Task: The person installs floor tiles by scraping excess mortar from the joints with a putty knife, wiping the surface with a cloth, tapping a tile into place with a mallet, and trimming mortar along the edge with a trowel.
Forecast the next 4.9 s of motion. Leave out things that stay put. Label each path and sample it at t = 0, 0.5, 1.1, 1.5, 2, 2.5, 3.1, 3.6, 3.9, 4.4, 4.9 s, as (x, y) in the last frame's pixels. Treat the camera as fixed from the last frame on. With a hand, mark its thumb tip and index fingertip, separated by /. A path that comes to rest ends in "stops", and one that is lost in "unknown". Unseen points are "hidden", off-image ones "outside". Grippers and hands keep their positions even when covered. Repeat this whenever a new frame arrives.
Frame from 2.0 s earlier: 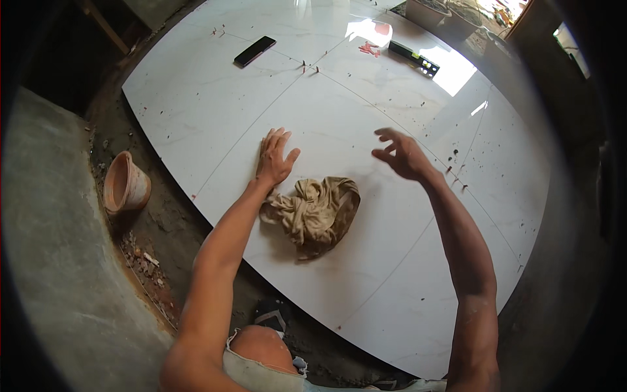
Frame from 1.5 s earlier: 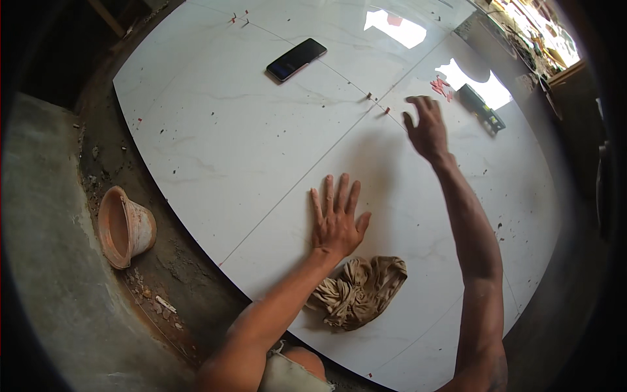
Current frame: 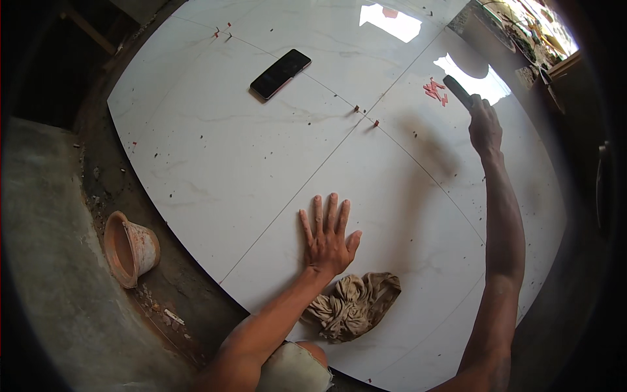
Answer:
black spirit level with green vials: (465, 99) (462, 338) (429, 366) (512, 300) (524, 256) (487, 327) (480, 362) (442, 282) (126, 68) stops
right hand: (476, 109)/(473, 100) (457, 345)/(463, 344) (424, 369)/(429, 370) (526, 300)/(535, 301) (520, 266)/(530, 266) (487, 339)/(492, 335) (480, 364)/(483, 359) (442, 297)/(451, 281) (267, 324)/(257, 306) unknown

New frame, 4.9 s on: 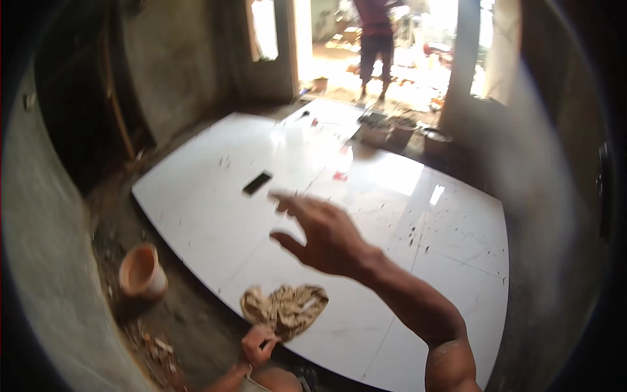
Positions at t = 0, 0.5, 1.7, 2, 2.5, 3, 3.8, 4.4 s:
left hand: (276, 337)/(273, 334) (248, 369)/(247, 366) unknown
right hand: (277, 234)/(276, 198) (411, 357)/(414, 347) (196, 227)/(203, 227) (139, 209)/(141, 216) (80, 191)/(83, 197) (106, 185)/(114, 188) (154, 171)/(158, 173) (158, 163)/(167, 169)

